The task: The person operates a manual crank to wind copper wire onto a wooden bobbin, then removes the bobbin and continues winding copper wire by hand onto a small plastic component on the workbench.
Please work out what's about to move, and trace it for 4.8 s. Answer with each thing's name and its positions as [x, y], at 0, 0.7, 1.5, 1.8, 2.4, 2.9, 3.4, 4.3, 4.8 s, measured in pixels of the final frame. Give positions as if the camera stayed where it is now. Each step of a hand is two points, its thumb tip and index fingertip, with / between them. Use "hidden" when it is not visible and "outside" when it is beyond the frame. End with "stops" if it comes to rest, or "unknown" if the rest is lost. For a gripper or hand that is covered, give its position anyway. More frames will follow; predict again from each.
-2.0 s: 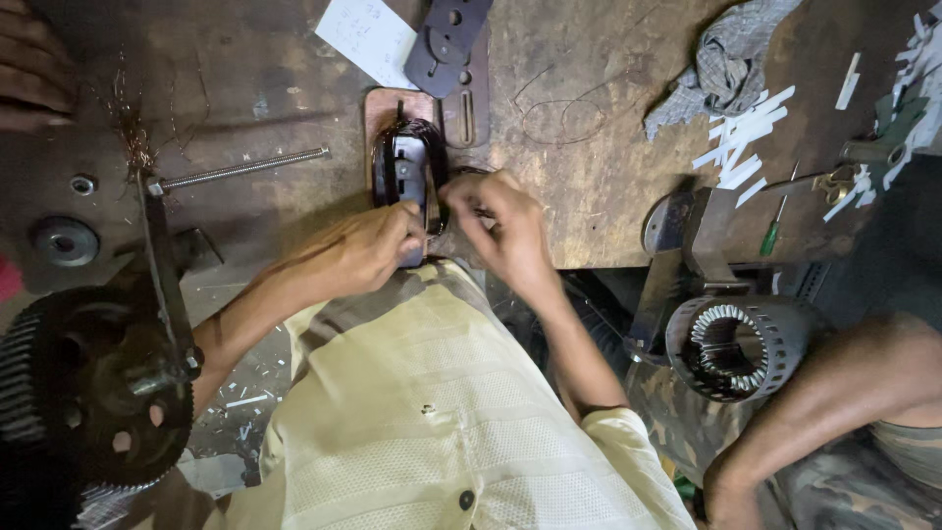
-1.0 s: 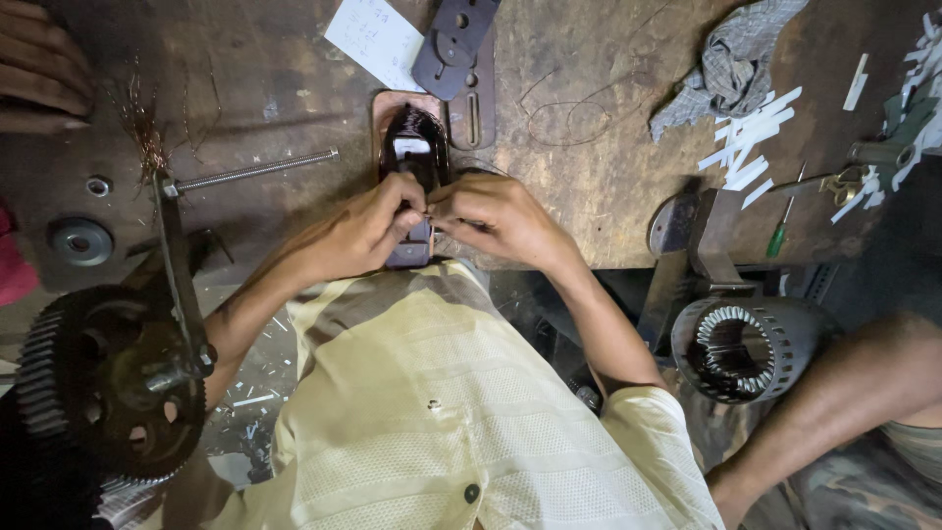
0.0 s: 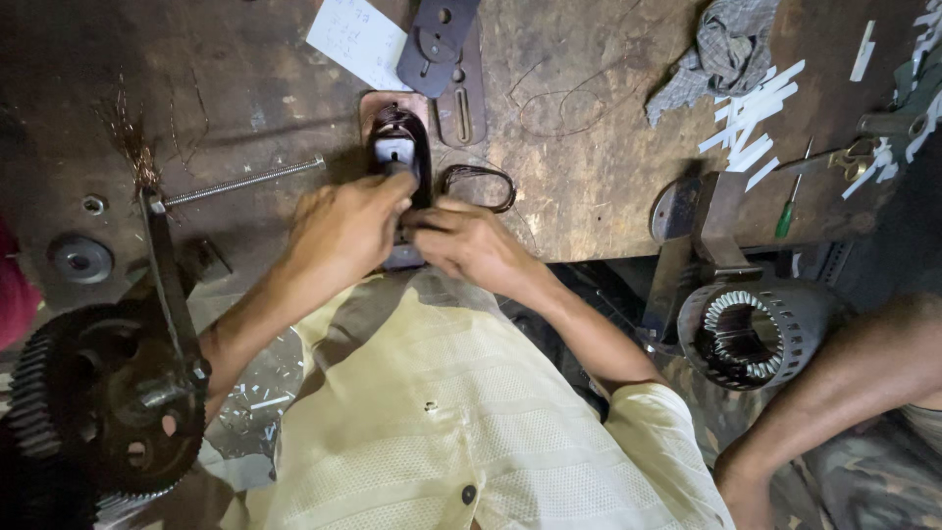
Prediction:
dark copper wire coil: [399, 162] [402, 166] [406, 172] [404, 170] [418, 158] [420, 155] [412, 166] [407, 158] [412, 156]
left hand: [391, 206]/[404, 191] [386, 238]/[391, 233] [374, 225]/[397, 207] [406, 236]/[411, 217] [399, 236]/[397, 225] [392, 205]/[398, 198] [401, 233]/[402, 223] [398, 229]/[402, 230] [389, 233]/[414, 213]
right hand: [430, 255]/[438, 249] [424, 249]/[431, 236] [423, 248]/[436, 236] [426, 244]/[437, 234] [424, 243]/[434, 230] [421, 249]/[431, 240] [422, 244]/[436, 238] [423, 232]/[432, 224] [426, 225]/[429, 206]

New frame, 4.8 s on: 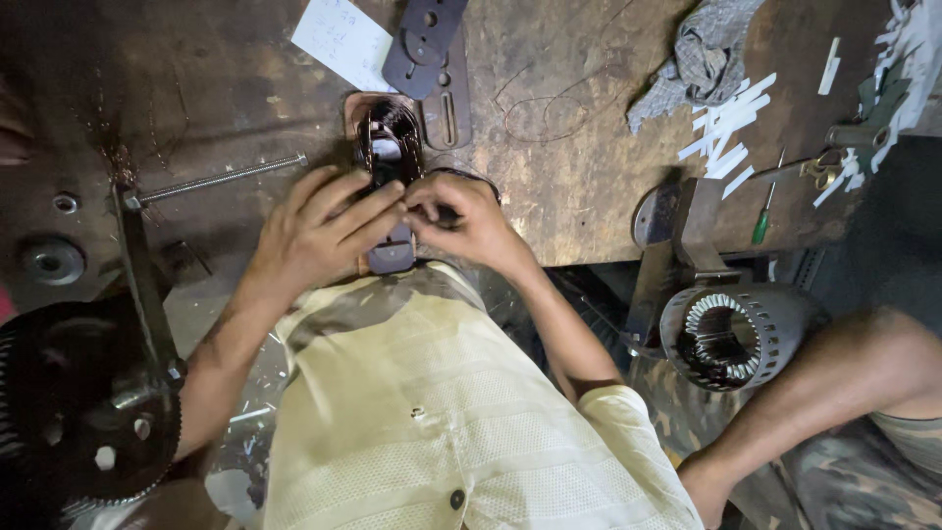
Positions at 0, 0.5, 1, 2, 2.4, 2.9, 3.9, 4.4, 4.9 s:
dark copper wire coil: [390, 153] [388, 147] [392, 143] [414, 136] [448, 155] [466, 183] [428, 178] stops
purple slotted former plate: [390, 209] [390, 209] [390, 209] [390, 209] [390, 209] [390, 209] [312, 220] [387, 96] [365, 53]
left hand: [373, 232]/[396, 212] [380, 219]/[391, 204] [385, 221]/[386, 200] [409, 201]/[424, 160] [461, 208]/[497, 180] [486, 240]/[494, 214] [316, 217]/[305, 177] [325, 210]/[320, 179] [347, 209]/[332, 184]
right hand: [410, 223]/[412, 203] [408, 220]/[410, 200] [410, 227]/[411, 208] [436, 211]/[445, 194] [491, 205]/[498, 185] [511, 217]/[518, 198] [352, 207]/[335, 158] [452, 60]/[464, 37] [408, 21]/outside

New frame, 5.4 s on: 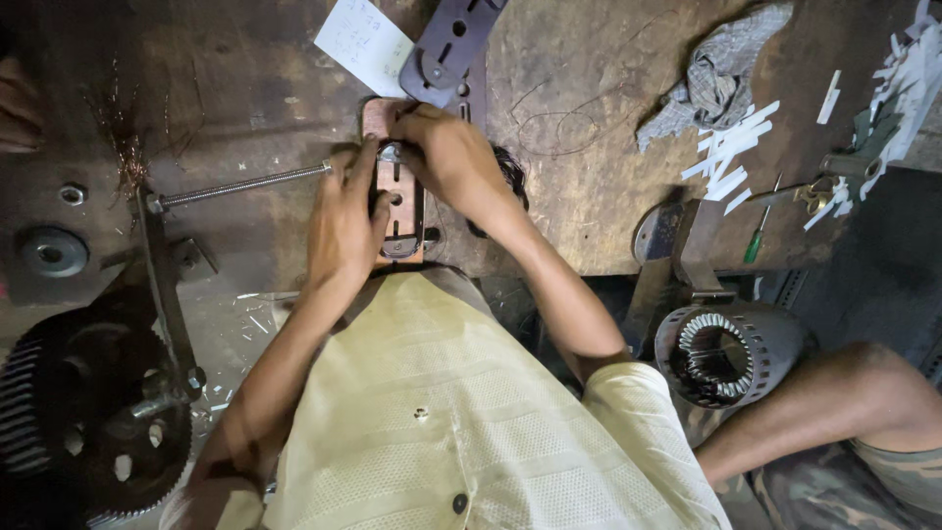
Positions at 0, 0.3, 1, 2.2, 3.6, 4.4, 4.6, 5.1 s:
dark copper wire coil: [397, 203] [395, 211] [396, 214] [393, 203] [396, 171] [393, 166] [387, 173] [383, 178]
left hand: [384, 197]/[369, 140] [376, 187]/[367, 145] [383, 198]/[364, 151] [378, 163]/[394, 185] [372, 166]/[365, 153] [382, 242]/[401, 212] [382, 248]/[390, 236] [376, 247]/[391, 240]
right hand: [407, 157]/[397, 129] [398, 159]/[393, 128] [395, 177]/[396, 125] [405, 168]/[406, 137] [425, 216]/[409, 210] [427, 218]/[412, 213] [439, 227]/[420, 226] [436, 259]/[433, 240]

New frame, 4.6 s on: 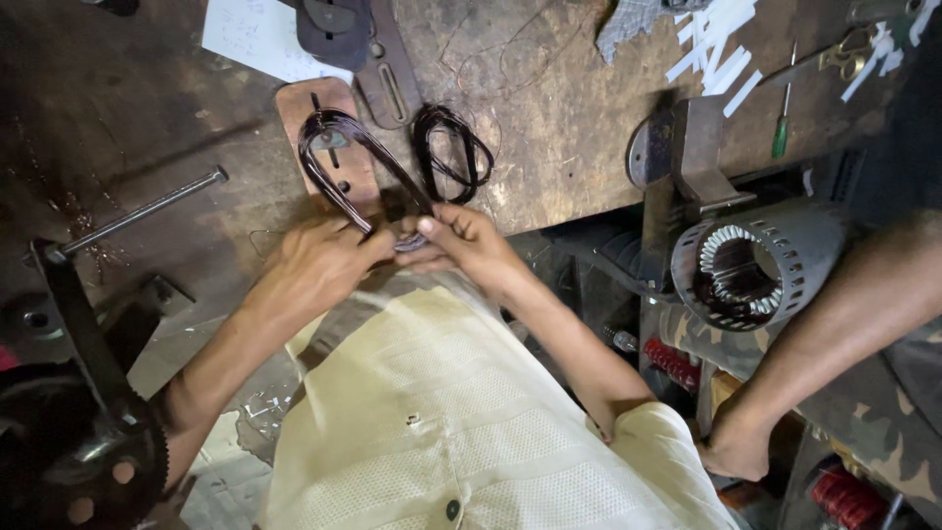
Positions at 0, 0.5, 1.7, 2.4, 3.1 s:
left hand: [369, 256]/[376, 243] [366, 255]/[380, 245] [350, 261]/[363, 244] [351, 263]/[362, 246] [356, 265]/[353, 260]
right hand: [425, 225]/[409, 226] [420, 261]/[414, 242] [479, 33]/[497, 7] [385, 198]/[382, 188] [388, 267]/[386, 247]

